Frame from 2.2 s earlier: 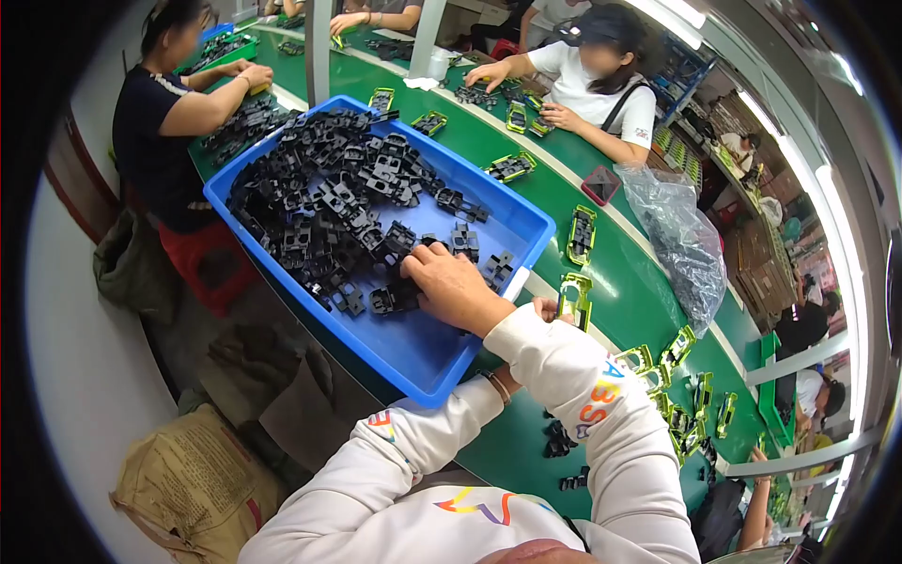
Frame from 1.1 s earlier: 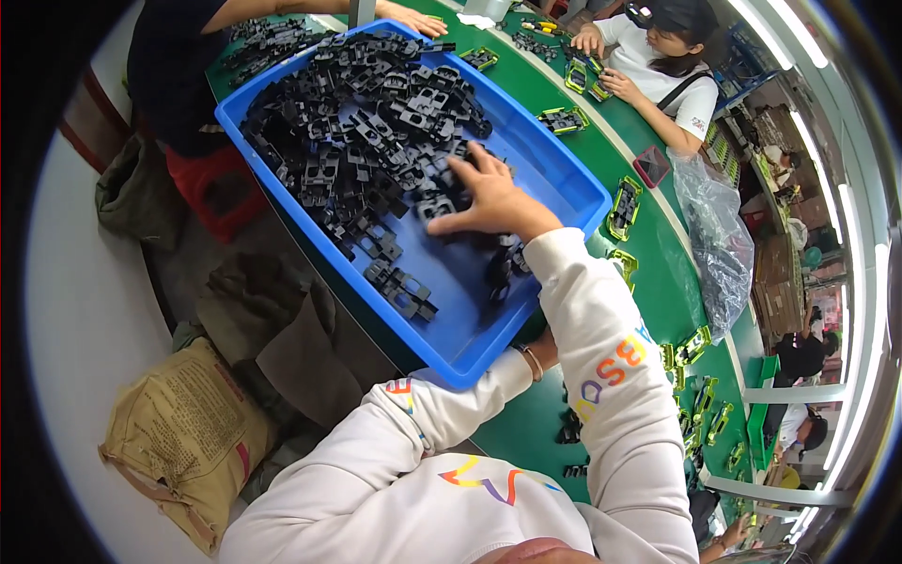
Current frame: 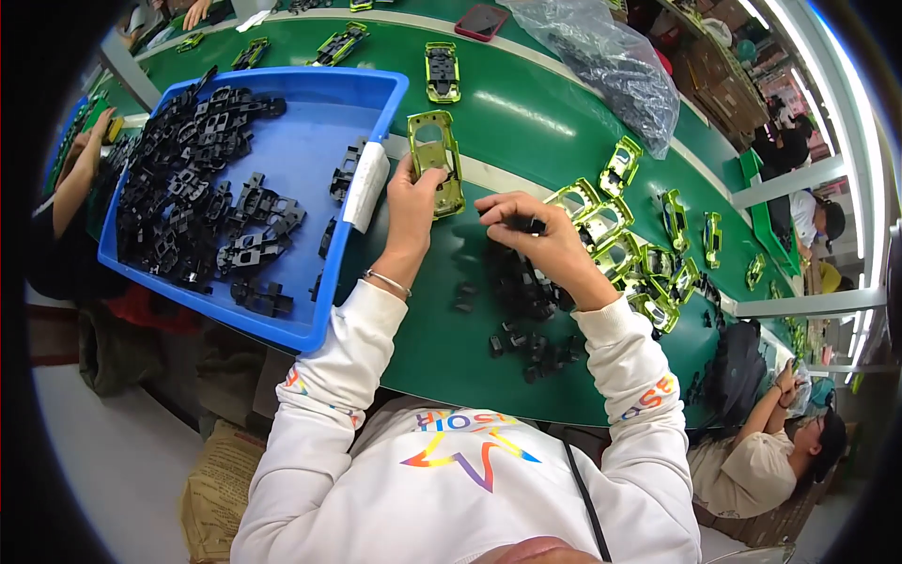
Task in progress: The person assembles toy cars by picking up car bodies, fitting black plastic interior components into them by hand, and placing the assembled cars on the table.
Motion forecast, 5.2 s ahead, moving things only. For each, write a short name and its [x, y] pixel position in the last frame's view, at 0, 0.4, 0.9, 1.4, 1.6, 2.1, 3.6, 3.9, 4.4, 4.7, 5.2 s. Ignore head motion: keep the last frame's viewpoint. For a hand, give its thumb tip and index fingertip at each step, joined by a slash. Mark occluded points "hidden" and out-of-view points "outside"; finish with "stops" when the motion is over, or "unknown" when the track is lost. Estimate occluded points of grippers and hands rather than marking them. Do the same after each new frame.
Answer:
lime green toy car body: [435, 162] [444, 177] [464, 185] [466, 183] [457, 177] [449, 175] [448, 174] [452, 175] [448, 171] [454, 174] [460, 173]
black plastic car interior: [527, 224] [516, 195] [496, 176] [502, 179] [476, 172] [465, 163] [460, 169] [462, 167] [454, 161] [460, 163] [465, 160]
left hand: [438, 169]/[440, 155] [450, 184]/[449, 158] [476, 179]/[460, 154] [438, 168]/[467, 158] [429, 170]/[460, 156] [419, 170]/[452, 155] [417, 172]/[455, 158] [420, 171]/[458, 158] [418, 172]/[454, 159] [423, 173]/[460, 160] [428, 173]/[468, 166]
right hand: [493, 238]/[492, 228] [513, 200]/[511, 179] [499, 178]/[510, 166] [507, 205]/[517, 174] [475, 195]/[497, 173] [466, 186]/[489, 168] [455, 196]/[482, 169] [459, 202]/[481, 167] [462, 213]/[467, 173] [471, 216]/[470, 174] [474, 217]/[470, 176]

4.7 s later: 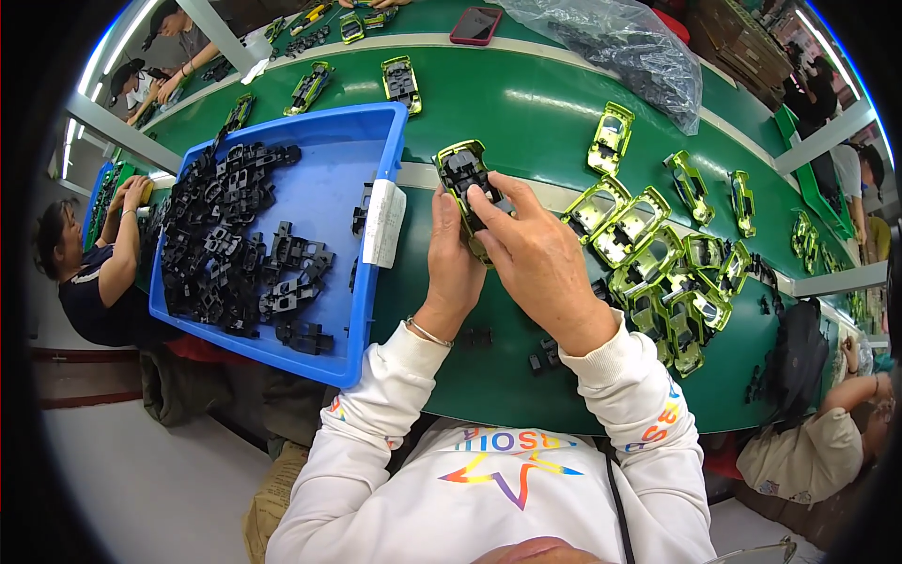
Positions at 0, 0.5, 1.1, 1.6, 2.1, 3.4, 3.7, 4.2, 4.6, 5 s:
lime green toy car body: [468, 195] [473, 193] [476, 201] [474, 200] [476, 199] [494, 214] [497, 211] [501, 212] [502, 211] [453, 113]
black plastic car interior: [469, 183] [474, 180] [474, 185] [471, 184] [474, 186] [492, 197] [494, 195] [499, 197] [501, 197] [454, 110]
left hand: [435, 199]/[472, 179] [440, 199]/[481, 184] [445, 199]/[476, 180] [432, 200]/[476, 182] [484, 190]/[489, 173] [474, 191]/[502, 188] [486, 200]/[505, 185] [497, 216]/[504, 184] [497, 217]/[499, 189] [445, 109]/[441, 100]
right hand: [490, 237]/[479, 195] [492, 238]/[478, 198] [495, 241]/[478, 201] [485, 239]/[472, 202] [553, 195]/[542, 165] [509, 214]/[509, 209] [516, 224]/[511, 214] [518, 211]/[525, 185] [512, 213]/[518, 183] [594, 182]/[595, 150]

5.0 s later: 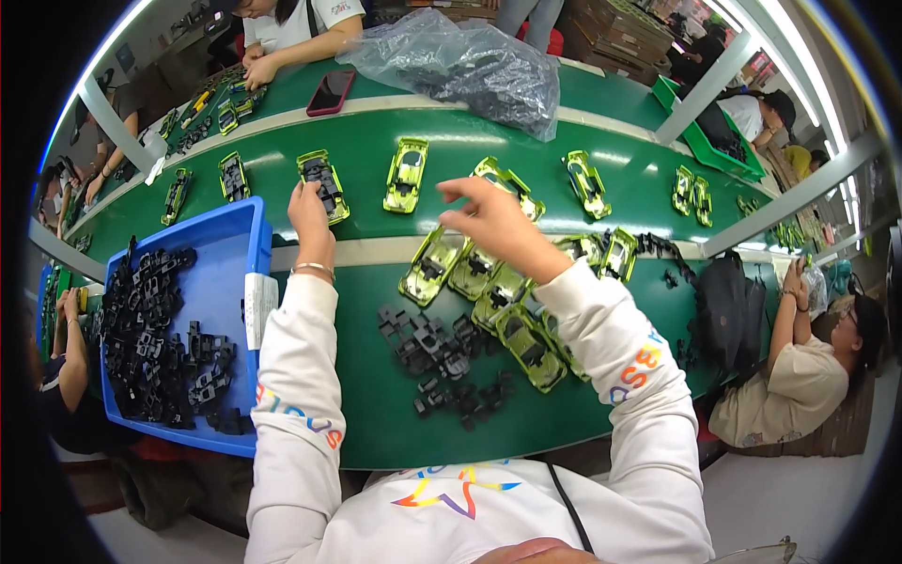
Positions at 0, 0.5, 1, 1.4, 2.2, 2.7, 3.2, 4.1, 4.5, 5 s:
lime green toy car body: [323, 186] [297, 180] stops
lime green toy car body: [406, 175] [406, 175] [399, 175] [371, 223] [367, 246] [360, 235] [351, 232] [352, 231] [351, 234] [355, 213]
black plastic car interior: [323, 183] [297, 176] stops
black plastic car interior: hidden hidden hidden [543, 131] [513, 104] [369, 236] [354, 230] [352, 228] [350, 228] [352, 209]
clear plastic bag of black parts: [465, 70] [463, 63] [497, 109] [527, 108] stops
left hand: [313, 184]/[311, 175] [384, 165]/[363, 138] [417, 181]/[377, 159] [389, 216]/[365, 207] [350, 229]/[360, 215] [321, 232]/[350, 201] [317, 231]/[348, 201] [313, 228]/[335, 194] [348, 233]/[350, 205] [350, 197]/[347, 182]
right hand: [443, 223]/[442, 191] [514, 107]/[504, 86] [573, 84]/[565, 74] [551, 145]/[546, 132] [511, 121]/[523, 92] [379, 260]/[380, 227] [363, 266]/[363, 227] [381, 262]/[367, 227] [381, 267]/[368, 236] [411, 232]/[400, 208]

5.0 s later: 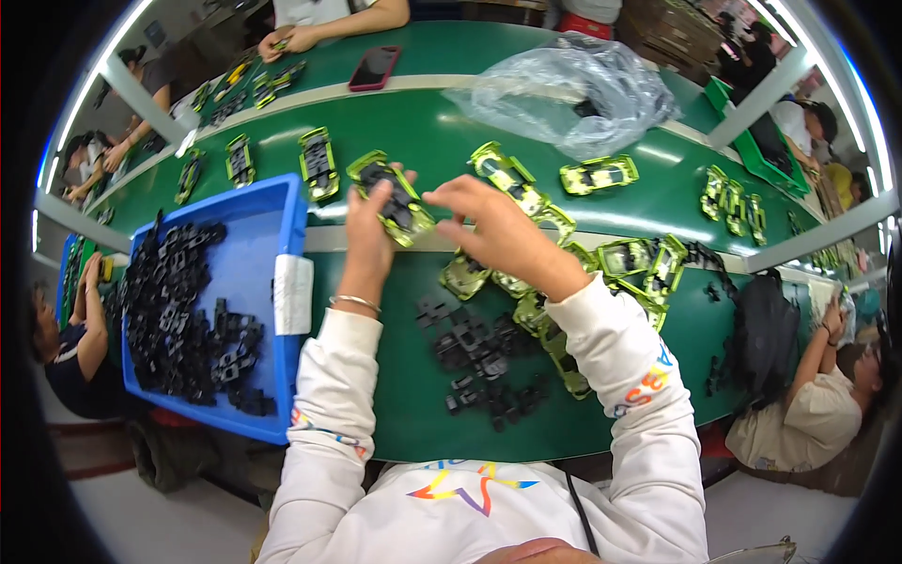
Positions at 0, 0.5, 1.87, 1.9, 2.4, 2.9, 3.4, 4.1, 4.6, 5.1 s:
lime green toy car body: [390, 197] [388, 130] [339, 154] stops
lime green toy car body: [505, 176] [505, 176] [407, 179] [408, 181] [418, 218] [395, 222] [398, 221] [399, 219] [410, 217] [385, 143]
black plastic car interior: [388, 193] hidden [339, 149] stops
black plastic car interior: hidden [586, 114] [587, 120] [587, 117] [441, 222] [411, 225] [409, 221] [406, 217] [411, 212] [385, 141]
left hand: [385, 181]/[382, 165] [397, 131]/[376, 115] [370, 157]/[379, 152] [372, 157]/[383, 154] [382, 205]/[412, 180] [370, 222]/[410, 195] [368, 221]/[410, 195] [367, 217]/[405, 192] [415, 224]/[410, 188] [376, 128]/[367, 124]
right hand: [451, 224]/[440, 198] [579, 128]/[590, 121] [586, 133]/[594, 108] [585, 131]/[595, 104] [457, 247]/[458, 196] [415, 257]/[427, 204] [414, 251]/[428, 202] [419, 252]/[427, 205] [435, 247]/[430, 197] [590, 150]/[590, 135]

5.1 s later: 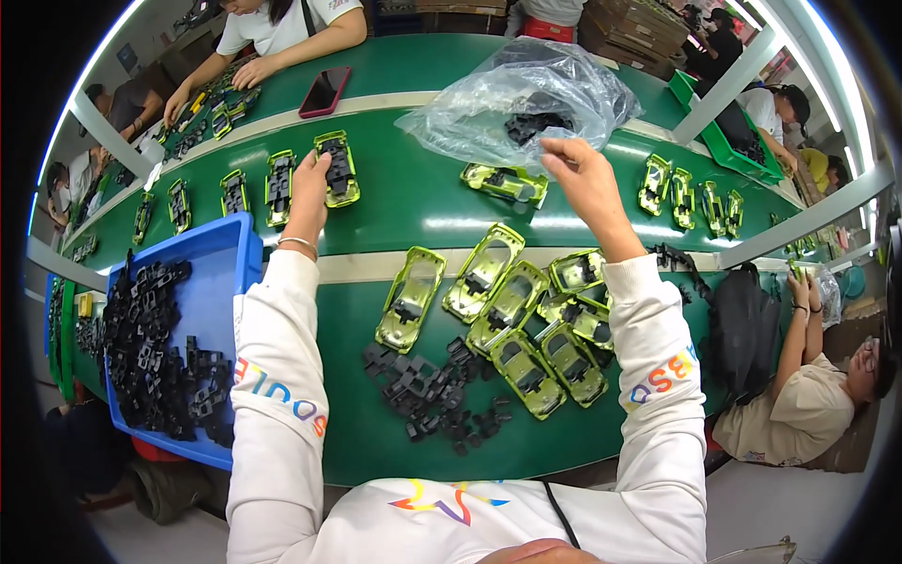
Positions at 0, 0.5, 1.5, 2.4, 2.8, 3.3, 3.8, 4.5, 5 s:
lime green toy car body: [335, 168] [330, 162] [285, 177] stops
lime green toy car body: [505, 183] [505, 183] [434, 171] [329, 286] [311, 286] [316, 272] [314, 270] [321, 265] [312, 273]
black plastic car interior: [337, 165] [331, 158] [285, 174] stops
black plastic car interior: hidden [531, 133] [535, 200] [355, 282] [356, 274] [331, 263] [324, 265] [332, 259] [324, 262]
left hand: [325, 154]/[319, 149] [319, 145]/[304, 129] [441, 202]/[419, 165] [325, 250]/[342, 236] [320, 251]/[329, 236] [295, 270]/[316, 229] [292, 270]/[314, 230] stops
right hand: [538, 158]/[538, 141] [533, 158]/[541, 140] [536, 179]/[520, 182] [373, 288]/[358, 234] [365, 296]/[347, 249] [347, 296]/[337, 247] [348, 300]/[340, 257] [346, 302]/[337, 259] [365, 300]/[343, 263]

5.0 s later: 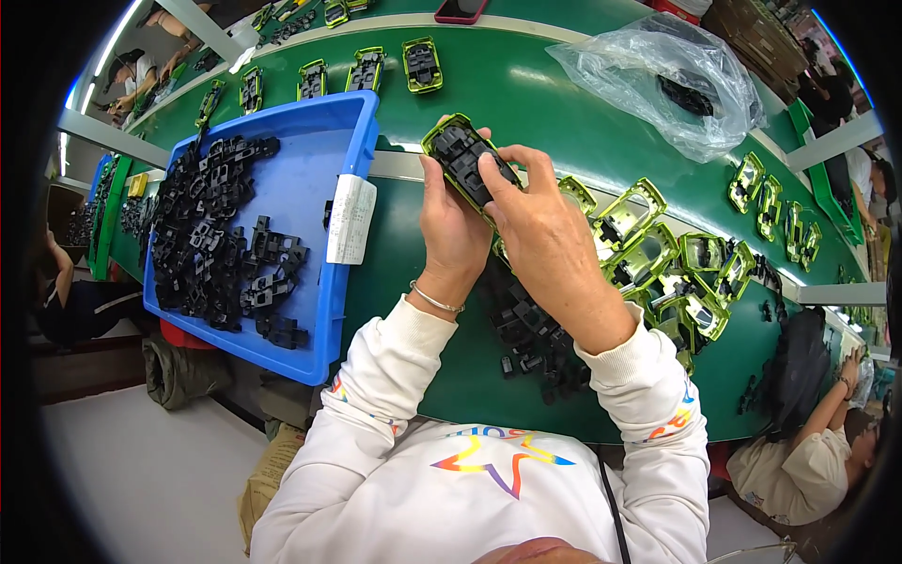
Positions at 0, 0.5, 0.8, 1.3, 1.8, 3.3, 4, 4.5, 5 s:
lime green toy car body: [468, 165] [479, 171] [487, 170] [518, 201] [527, 209] [454, 73] stops
lime green toy car body: [518, 246] [518, 246] [518, 246] hidden hidden [540, 222] [513, 182] [493, 172] [502, 174]
black plastic car interior: [467, 161] [478, 165] [486, 164] [513, 186] [526, 196] [453, 69] stops
black plastic car interior: hidden hidden hidden hidden hidden [675, 94] [613, 172] [522, 174] [529, 179]
left hand: [419, 158]/[465, 129] [481, 172]/[476, 132] [491, 175]/[483, 132] [508, 181]/[494, 133] [526, 191]/[493, 138] [538, 229]/[527, 186] [512, 173]/[513, 149] [479, 162]/[506, 144] [478, 161]/[501, 137]
right hand: [506, 213]/[495, 167] [518, 214]/[506, 170] [522, 223]/[512, 173] [517, 160]/[523, 142] [513, 155]/[507, 160] [686, 106]/[694, 106] [651, 153]/[636, 144] [521, 206]/[542, 153] [529, 206]/[534, 159]

